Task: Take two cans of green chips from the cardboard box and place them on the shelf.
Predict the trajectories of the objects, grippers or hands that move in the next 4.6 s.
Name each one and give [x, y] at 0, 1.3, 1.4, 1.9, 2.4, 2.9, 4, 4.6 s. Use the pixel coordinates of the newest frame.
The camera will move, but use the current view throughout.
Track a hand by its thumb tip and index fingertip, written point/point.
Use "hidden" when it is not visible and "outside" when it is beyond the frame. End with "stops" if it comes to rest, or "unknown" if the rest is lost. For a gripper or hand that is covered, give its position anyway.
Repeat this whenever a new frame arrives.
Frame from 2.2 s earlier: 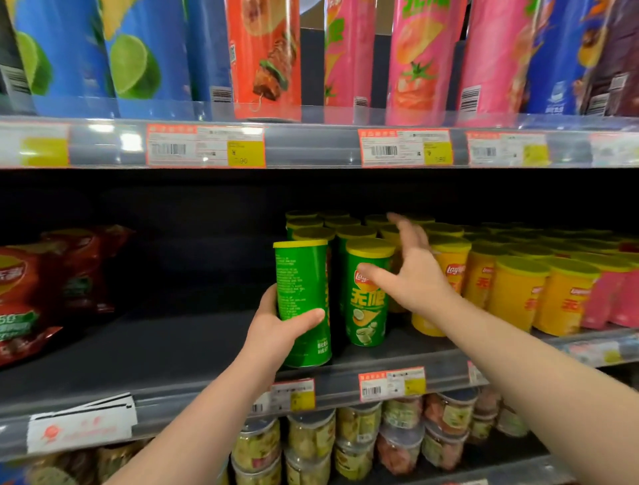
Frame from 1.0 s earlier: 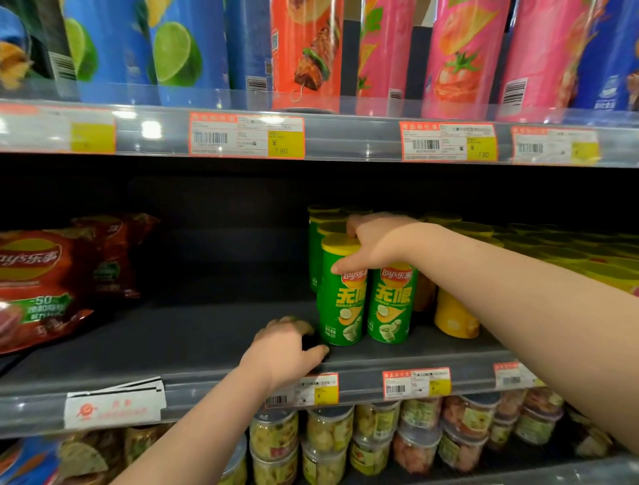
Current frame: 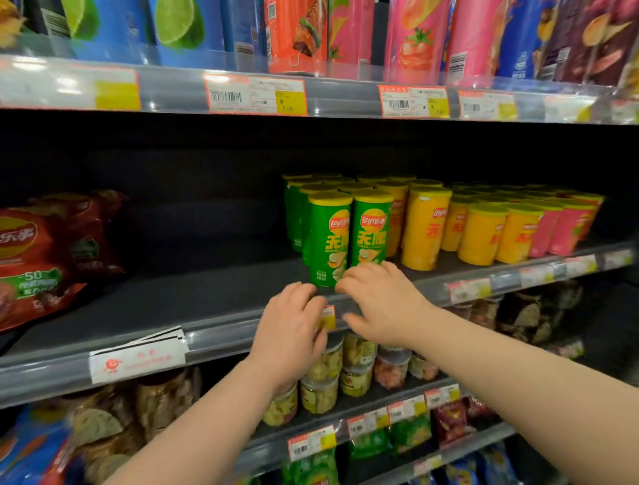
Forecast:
left hand: [324, 333]/[319, 313] outside outside outside outside outside outside outside
right hand: [339, 311]/[332, 280] outside outside outside outside outside outside outside

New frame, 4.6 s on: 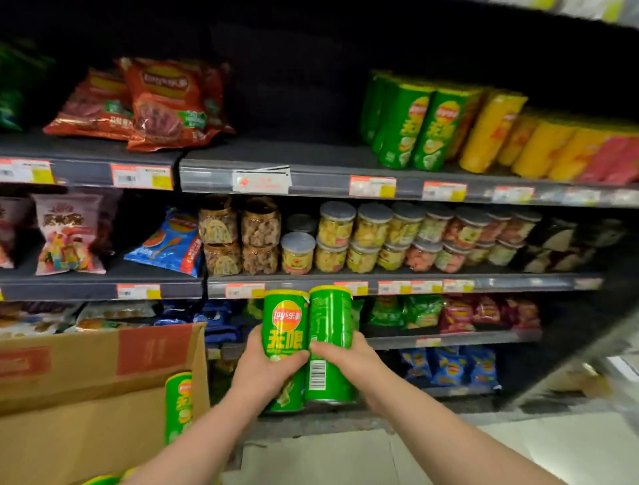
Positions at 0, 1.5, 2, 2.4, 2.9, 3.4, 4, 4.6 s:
green chips can with yellow lid: [286, 345] [304, 125] [315, 127] [313, 129] [319, 129] [320, 128] [330, 128] [365, 118]
green chips can with yellow lid: [330, 343] [356, 120] [356, 121] [356, 121] [354, 116] [353, 113] [349, 106] [349, 106]
left hand: [306, 351]/[277, 326] [323, 124]/[298, 105] [334, 130]/[306, 103] [333, 133]/[307, 107] [336, 135]/[308, 102] [336, 136]/[310, 102] [348, 138]/[322, 103] [352, 163]/[336, 152]
right hand: [306, 347]/[327, 337] [340, 130]/[361, 113] [344, 96]/[381, 62] [349, 95]/[339, 76] [346, 92]/[343, 71] [356, 91]/[342, 70] [336, 56]/[330, 55] [365, 100]/[351, 70]

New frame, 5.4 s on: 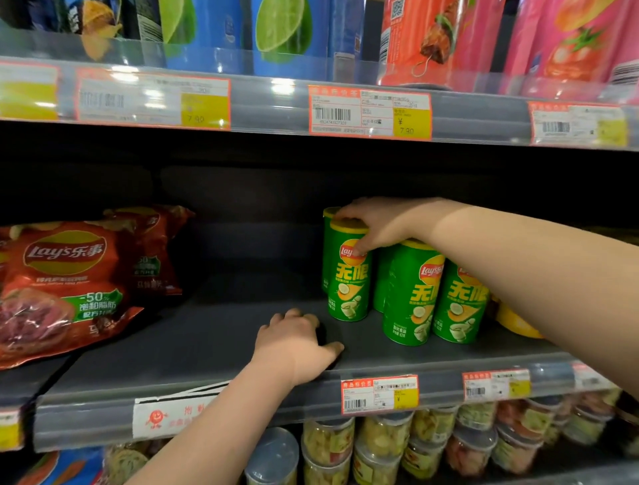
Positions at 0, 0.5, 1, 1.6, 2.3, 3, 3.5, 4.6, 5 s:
left hand: [342, 339]/[321, 322] [337, 334]/[321, 318] outside outside unknown
right hand: [348, 251]/[331, 209] [355, 279]/[333, 245] outside outside outside outside outside outside outside

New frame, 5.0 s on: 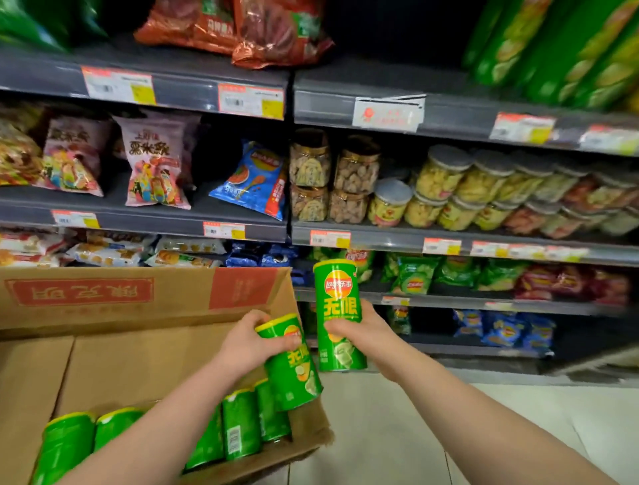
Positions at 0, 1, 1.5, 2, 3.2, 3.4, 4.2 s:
green chips can with yellow lid: [339, 315] [590, 198] [563, 60] [531, 40] [543, 40] [539, 44] [549, 37]
green chips can with yellow lid: [290, 362] [581, 261] [534, 105] [526, 35] [512, 30] [515, 31] [506, 27]
left hand: [305, 342]/[276, 327] [581, 228]/[513, 201] [535, 87]/[498, 69] [521, 19]/[484, 5] [513, 13]/outside [516, 14]/outside [517, 20]/outside
right hand: [322, 325]/[338, 304] [589, 207]/[591, 186] [549, 67]/[567, 50] [513, 53]/[550, 21] outside outside outside

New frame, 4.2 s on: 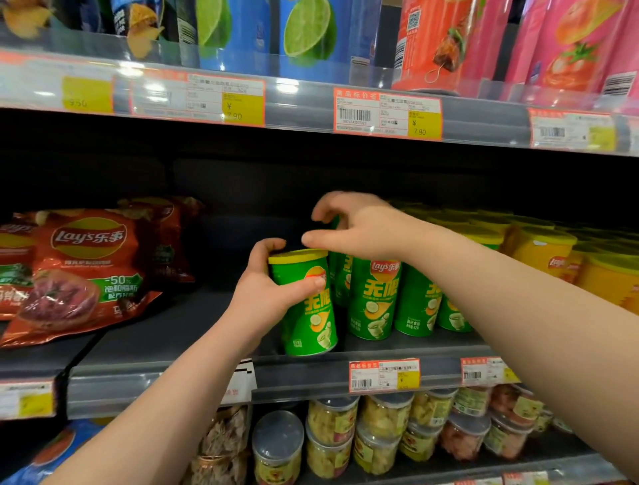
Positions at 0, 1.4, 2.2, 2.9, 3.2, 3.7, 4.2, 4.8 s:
green chips can with yellow lid: [304, 302] [235, 260] stops
left hand: [326, 282]/[289, 240] [234, 309]/[218, 314] [233, 315]/[218, 315] outside outside outside unknown
right hand: [299, 235]/[308, 212] [220, 276]/[247, 249] [243, 306]/[256, 295] outside/[304, 467] outside outside outside outside

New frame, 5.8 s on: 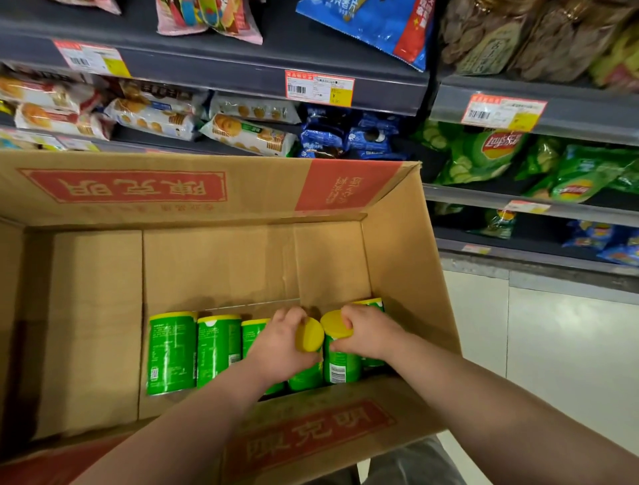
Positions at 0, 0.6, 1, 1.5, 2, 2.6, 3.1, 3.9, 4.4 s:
green chips can with yellow lid: [307, 355] [309, 331] [434, 325] outside hidden hidden hidden hidden hidden
green chips can with yellow lid: [341, 350] [357, 318] [509, 319] outside hidden hidden hidden hidden hidden
left hand: [321, 357]/[308, 323] [326, 318]/[304, 282] [465, 281]/[400, 243] outside unknown
right hand: [329, 345]/[347, 328] [341, 312]/[347, 276] [477, 283]/[490, 228] outside unknown

